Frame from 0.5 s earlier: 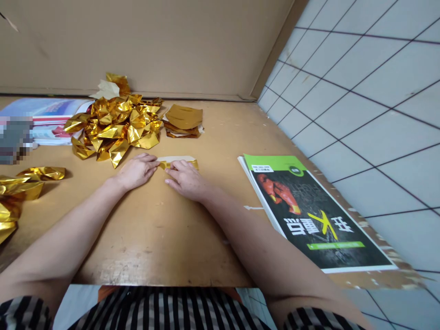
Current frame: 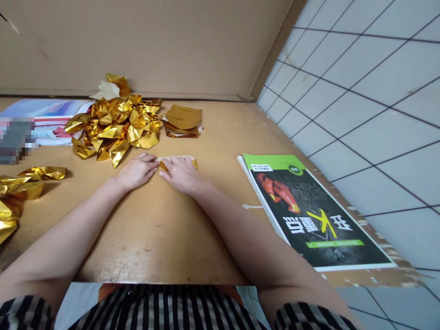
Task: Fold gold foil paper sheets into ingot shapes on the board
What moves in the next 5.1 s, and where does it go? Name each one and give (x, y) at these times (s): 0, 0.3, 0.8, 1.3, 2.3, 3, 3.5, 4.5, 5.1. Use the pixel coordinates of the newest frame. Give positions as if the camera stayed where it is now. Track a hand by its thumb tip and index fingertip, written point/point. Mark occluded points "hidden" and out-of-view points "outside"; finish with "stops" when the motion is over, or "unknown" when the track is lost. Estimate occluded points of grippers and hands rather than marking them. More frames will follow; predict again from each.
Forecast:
left hand: (156, 168)/(161, 166) (157, 167)/(161, 165) (156, 167)/(161, 164) (157, 166)/(159, 165) (166, 167)/(168, 169) (184, 178)/(178, 174) (181, 175)/(177, 173) (179, 176)/(181, 176) (180, 179)/(181, 177)
right hand: (158, 172)/(162, 163) (160, 176)/(162, 165) (160, 177)/(163, 165) (161, 177)/(163, 165) (194, 164)/(189, 156) (188, 170)/(186, 168) (196, 178)/(185, 176) (186, 167)/(187, 169) (192, 166)/(189, 166)

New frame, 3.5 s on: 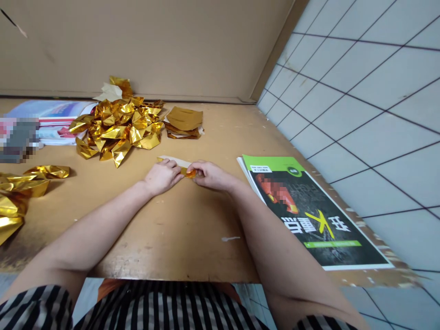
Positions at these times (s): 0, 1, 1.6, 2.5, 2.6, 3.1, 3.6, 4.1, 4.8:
left hand: (182, 175)/(177, 174) (180, 176)/(182, 176) (181, 178)/(182, 177) (183, 180)/(186, 173) stops
right hand: (196, 179)/(186, 177) (186, 167)/(187, 169) (192, 166)/(189, 167) (188, 164)/(183, 165) (189, 162)/(185, 162) (192, 171)/(187, 165) (193, 177)/(186, 168) (189, 173)/(188, 172) (195, 161)/(196, 164)

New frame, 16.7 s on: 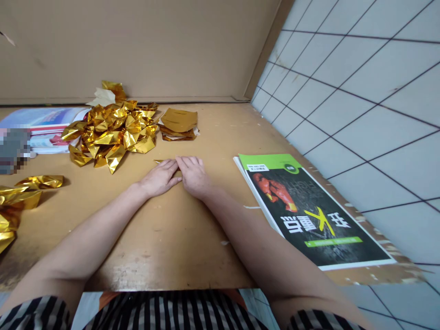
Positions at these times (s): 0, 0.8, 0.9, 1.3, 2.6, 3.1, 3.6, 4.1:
left hand: (181, 177)/(182, 164) (165, 172)/(166, 164) (163, 172)/(164, 165) (167, 171)/(164, 169) (170, 173)/(169, 164) (167, 172)/(165, 166) (164, 171)/(166, 166) (163, 169)/(165, 168)
right hand: (180, 172)/(174, 158) (183, 171)/(178, 158) (183, 171)/(178, 158) (180, 172)/(170, 159) (186, 168)/(183, 160) (170, 172)/(167, 161) (187, 167)/(180, 161) (182, 170)/(179, 161)

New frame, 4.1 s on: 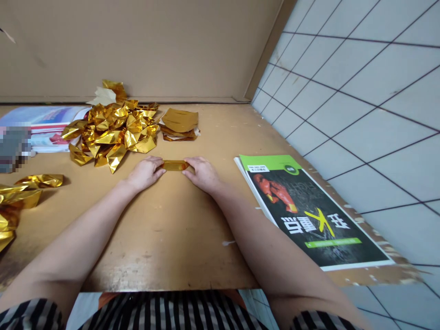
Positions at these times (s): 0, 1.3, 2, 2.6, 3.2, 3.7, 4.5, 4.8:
left hand: (164, 169)/(166, 168) (166, 169)/(167, 170) (170, 170)/(166, 168) (161, 169)/(160, 167) (161, 167)/(169, 165) (164, 171)/(176, 168) (185, 180)/(183, 164) (179, 181)/(177, 164)
right hand: (183, 170)/(179, 161) (176, 169)/(176, 168) (177, 168)/(176, 167) (187, 169)/(186, 168) (192, 168)/(188, 168) (174, 174)/(169, 163) (175, 177)/(176, 162) (174, 177)/(178, 163)

